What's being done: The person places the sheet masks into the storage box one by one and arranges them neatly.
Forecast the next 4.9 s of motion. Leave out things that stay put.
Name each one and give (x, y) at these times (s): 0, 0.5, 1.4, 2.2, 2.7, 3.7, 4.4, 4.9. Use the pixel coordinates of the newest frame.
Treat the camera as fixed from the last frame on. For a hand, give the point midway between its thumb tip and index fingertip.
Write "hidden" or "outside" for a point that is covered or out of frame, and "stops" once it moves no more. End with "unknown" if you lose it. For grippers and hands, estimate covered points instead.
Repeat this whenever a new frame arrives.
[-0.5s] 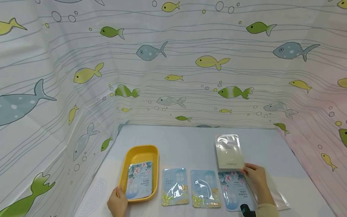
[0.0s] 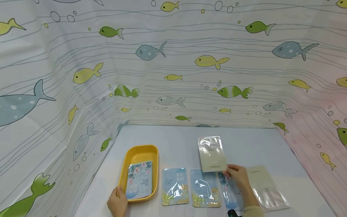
beige and silver sheet mask packet: (213, 154) (194, 156) (160, 162) (147, 170) (146, 173) (141, 176) stops
right hand: (225, 169) (206, 169) (172, 173) (157, 179) (154, 181) (149, 186) (171, 177) (198, 173)

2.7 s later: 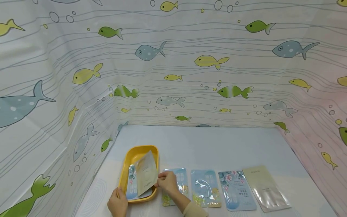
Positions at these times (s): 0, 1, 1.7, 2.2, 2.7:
right hand: (154, 182) (149, 186) (171, 178) (198, 173) (221, 177)

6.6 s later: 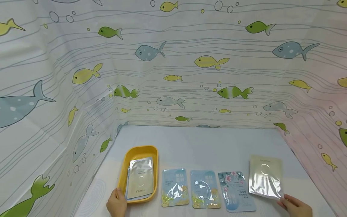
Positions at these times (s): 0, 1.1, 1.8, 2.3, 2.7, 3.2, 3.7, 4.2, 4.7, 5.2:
beige and silver sheet mask packet: (266, 177) (212, 159) (192, 156) (183, 157) (171, 160) (158, 164) (151, 167) (148, 171) (142, 177) (139, 179)
right hand: (276, 200) (226, 175) (205, 168) (196, 167) (184, 170) (170, 173) (162, 175) (157, 178) (150, 185) (147, 188)

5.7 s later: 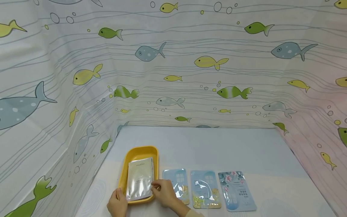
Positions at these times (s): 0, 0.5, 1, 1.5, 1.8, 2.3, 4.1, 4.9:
right hand: (148, 188) (164, 182) (190, 179) (214, 180) (223, 184) (240, 189) (250, 206) (256, 203)

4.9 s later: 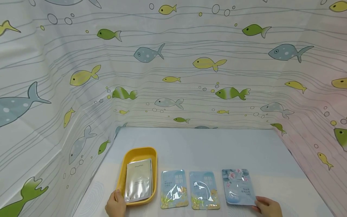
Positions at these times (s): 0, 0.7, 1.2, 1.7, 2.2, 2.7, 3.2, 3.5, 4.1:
blue sheet mask packet with pink flowers: (239, 187) (218, 175) (198, 169) (183, 167) (167, 168) (155, 174) (149, 176) (142, 181) (138, 184)
right hand: (255, 204) (232, 188) (211, 179) (197, 175) (179, 174) (166, 178) (158, 179) (152, 184) (148, 190)

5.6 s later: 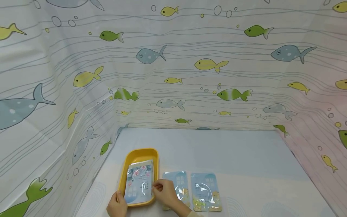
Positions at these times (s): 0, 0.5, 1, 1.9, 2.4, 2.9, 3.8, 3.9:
right hand: (150, 189) (173, 184) (196, 185) (216, 196) (215, 199) (216, 206) (221, 201) (221, 200)

